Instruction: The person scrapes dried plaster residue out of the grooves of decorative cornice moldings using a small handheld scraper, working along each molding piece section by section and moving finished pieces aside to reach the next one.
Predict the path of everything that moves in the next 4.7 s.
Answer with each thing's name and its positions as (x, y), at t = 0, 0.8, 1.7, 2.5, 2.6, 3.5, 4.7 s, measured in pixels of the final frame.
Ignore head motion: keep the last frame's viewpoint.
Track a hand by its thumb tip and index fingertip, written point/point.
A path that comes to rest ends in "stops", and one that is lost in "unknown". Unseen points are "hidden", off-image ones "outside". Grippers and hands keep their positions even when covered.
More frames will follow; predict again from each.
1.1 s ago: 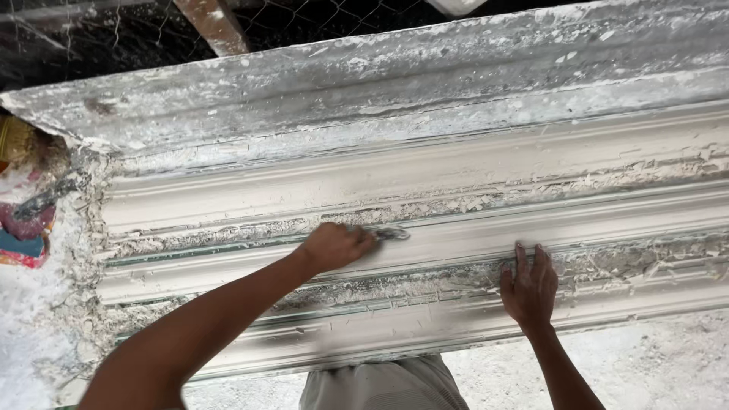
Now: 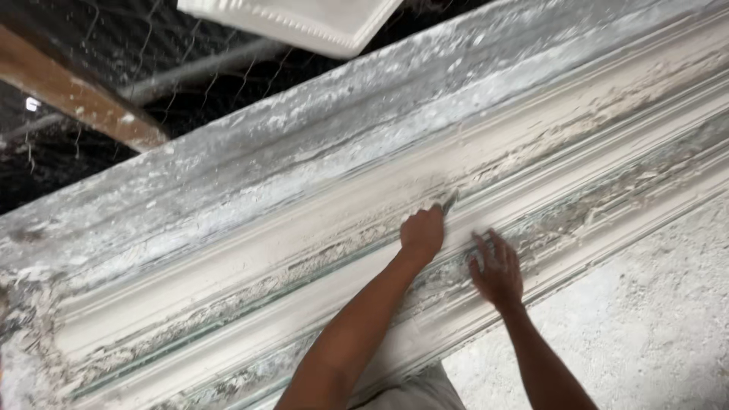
small metal scraper: (449, 204) (475, 197) (457, 211) (455, 201) (503, 178) (581, 155) (586, 140)
left hand: (433, 219)/(433, 216) (459, 205)/(467, 201) (431, 233)/(448, 211) (439, 220)/(433, 210) (489, 191)/(483, 184) (559, 173)/(567, 161) (579, 149)/(566, 149)
right hand: (473, 257)/(476, 230) (485, 259)/(483, 237) (566, 206)/(575, 182) (565, 209)/(571, 184) (561, 209)/(569, 186) (651, 171)/(656, 149) (645, 173)/(652, 151)

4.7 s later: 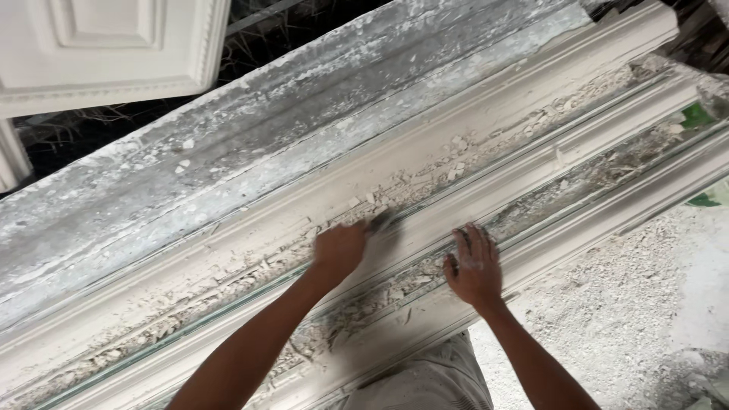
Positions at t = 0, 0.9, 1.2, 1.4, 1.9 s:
small metal scraper: (382, 220) (452, 196) (433, 206) (454, 195) (491, 176)
left hand: (367, 234)/(364, 228) (429, 215)/(440, 199) (409, 226)/(421, 208) (431, 217)/(439, 203) (478, 192)/(482, 172)
right hand: (448, 256)/(457, 230) (557, 188)/(569, 161) stops

